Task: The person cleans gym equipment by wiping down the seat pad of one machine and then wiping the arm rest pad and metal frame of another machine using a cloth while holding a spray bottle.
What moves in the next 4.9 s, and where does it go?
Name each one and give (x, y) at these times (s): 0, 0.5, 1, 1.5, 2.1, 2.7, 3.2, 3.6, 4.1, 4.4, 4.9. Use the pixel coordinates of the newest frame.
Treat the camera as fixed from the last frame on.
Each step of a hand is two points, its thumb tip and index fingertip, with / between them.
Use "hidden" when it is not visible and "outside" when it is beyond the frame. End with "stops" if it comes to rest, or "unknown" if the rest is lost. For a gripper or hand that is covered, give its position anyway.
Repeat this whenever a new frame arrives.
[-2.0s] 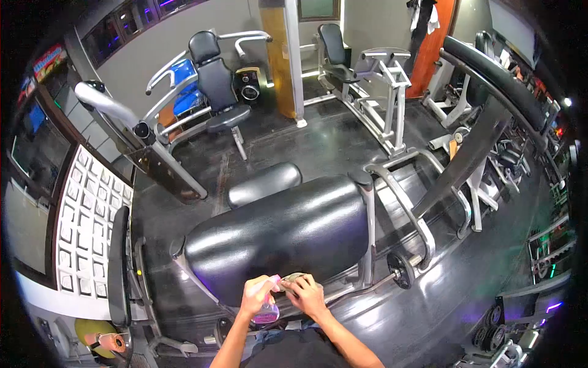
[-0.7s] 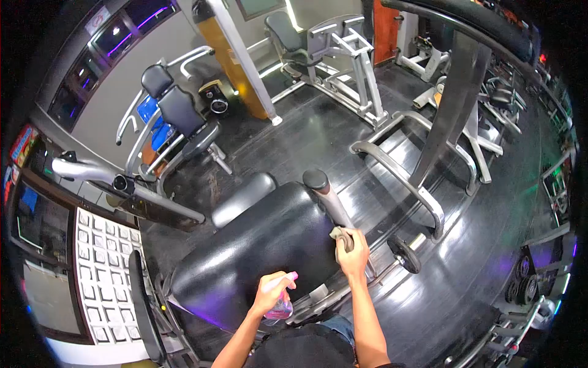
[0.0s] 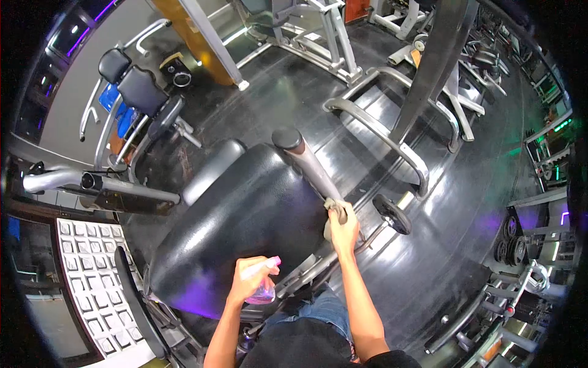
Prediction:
pink spray bottle: (261, 285) (265, 287) (259, 314) (238, 333) (227, 341) (209, 349) (208, 345) (201, 347) (212, 367) outside (197, 355)
olive-grey cleaning cloth: (334, 213) (329, 237) (313, 247) (280, 279) (280, 273) (263, 296) (227, 316) (242, 305) (232, 314) (253, 315) (226, 315)
left hand: (272, 262)/(276, 268) (275, 261)/(280, 263) (262, 291)/(268, 292) (234, 311)/(242, 313) (220, 321)/(228, 322) (202, 332)/(210, 335) (200, 328)/(209, 330) (192, 330)/(202, 332) (201, 352)/(210, 353) (201, 357)/(211, 359) (193, 339)/(201, 344)
right hand: (331, 208)/(337, 201) (327, 232)/(334, 228) (312, 245)/(319, 238) (278, 278)/(283, 271) (278, 273)/(283, 266) (261, 295)/(262, 290) (229, 318)/(226, 312) (241, 305)/(240, 299) (231, 314)/(231, 308) (244, 310)/(245, 307) (232, 304)/(224, 301)

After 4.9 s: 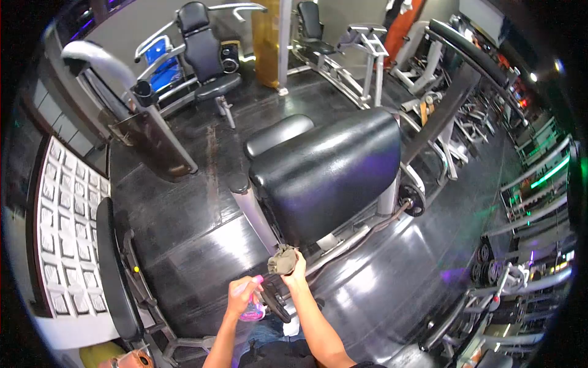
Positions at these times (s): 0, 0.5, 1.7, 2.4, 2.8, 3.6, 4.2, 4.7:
pink spray bottle: (252, 305) (254, 286) (324, 273) (346, 245) (373, 219) (411, 179) (390, 140) (394, 140)
olive-grey cleaning cloth: (282, 261) (295, 262) (354, 226) (351, 226) (367, 216) (391, 194) (411, 148) (398, 114)
left hand: (257, 277)/(260, 288) (259, 259)/(262, 269) (314, 246)/(318, 255) (344, 220)/(345, 230) (370, 197)/(371, 208) (404, 158)/(403, 170) (390, 104)/(387, 118) (386, 109)/(388, 120)
right hand: (295, 247)/(285, 244) (311, 245)/(302, 245) (364, 209)/(357, 212) (361, 208)/(354, 209) (374, 199)/(367, 200) (392, 180)/(388, 182) (407, 136)/(402, 136) (398, 114)/(394, 107)

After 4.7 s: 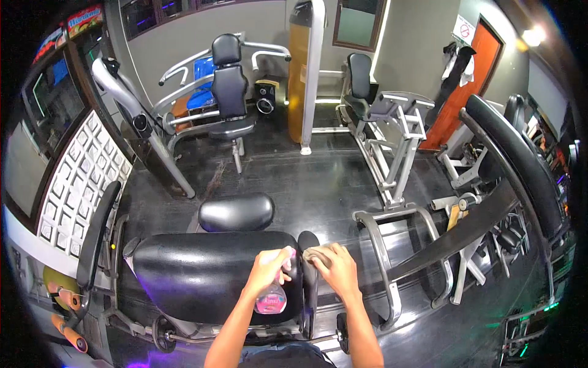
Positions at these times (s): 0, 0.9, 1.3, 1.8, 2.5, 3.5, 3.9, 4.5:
pink spray bottle: (272, 291) (271, 292) (271, 298) (269, 314) (267, 313) (259, 337) (251, 338) (258, 340)
olive-grey cleaning cloth: (316, 256) (313, 250) (310, 247) (312, 278) (313, 284) (310, 327) (297, 322) (286, 317)
left hand: (289, 247)/(293, 260) (288, 253)/(289, 266) (284, 256)/(288, 269) (278, 284)/(281, 294) (276, 286)/(281, 289) (274, 321)/(274, 326) (262, 331)/(261, 335) (264, 339)/(262, 340)
right hand: (317, 256)/(319, 244) (313, 252)/(312, 243) (309, 249)/(310, 240) (311, 281)/(314, 270) (315, 288)/(318, 279) (309, 328)/(315, 322) (294, 322)/(303, 319) (296, 314)/(299, 313)

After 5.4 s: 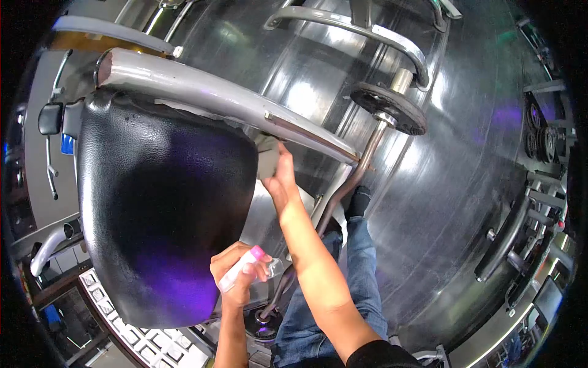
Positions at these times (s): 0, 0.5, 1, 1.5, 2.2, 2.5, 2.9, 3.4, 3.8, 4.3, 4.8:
pink spray bottle: (257, 267) (260, 269) (262, 271) (265, 271) (276, 267) (273, 268) (276, 269) (278, 269) (274, 267) (270, 274) (205, 280)
olive-grey cleaning cloth: (267, 157) (274, 170) (280, 173) (316, 177) (300, 173) (306, 167) (298, 163) (314, 165) (329, 168) (339, 202) (399, 195)
left hand: (251, 260)/(263, 255) (255, 261)/(268, 260) (260, 266)/(272, 264) (264, 266)/(275, 265) (277, 259)/(285, 260) (276, 259)/(283, 261) (280, 259)/(286, 263) (284, 260)/(289, 264) (281, 257)/(286, 262) (278, 262)/(284, 267) (208, 255)/(214, 252)
right hand: (272, 137)/(261, 133) (299, 144)/(285, 141) (300, 141)/(293, 148) (334, 154)/(325, 154) (320, 157)/(313, 154) (319, 154)/(308, 147) (312, 152)/(304, 145) (330, 157)/(322, 149) (340, 163)/(336, 153) (354, 173)/(345, 171) (417, 146)/(398, 130)

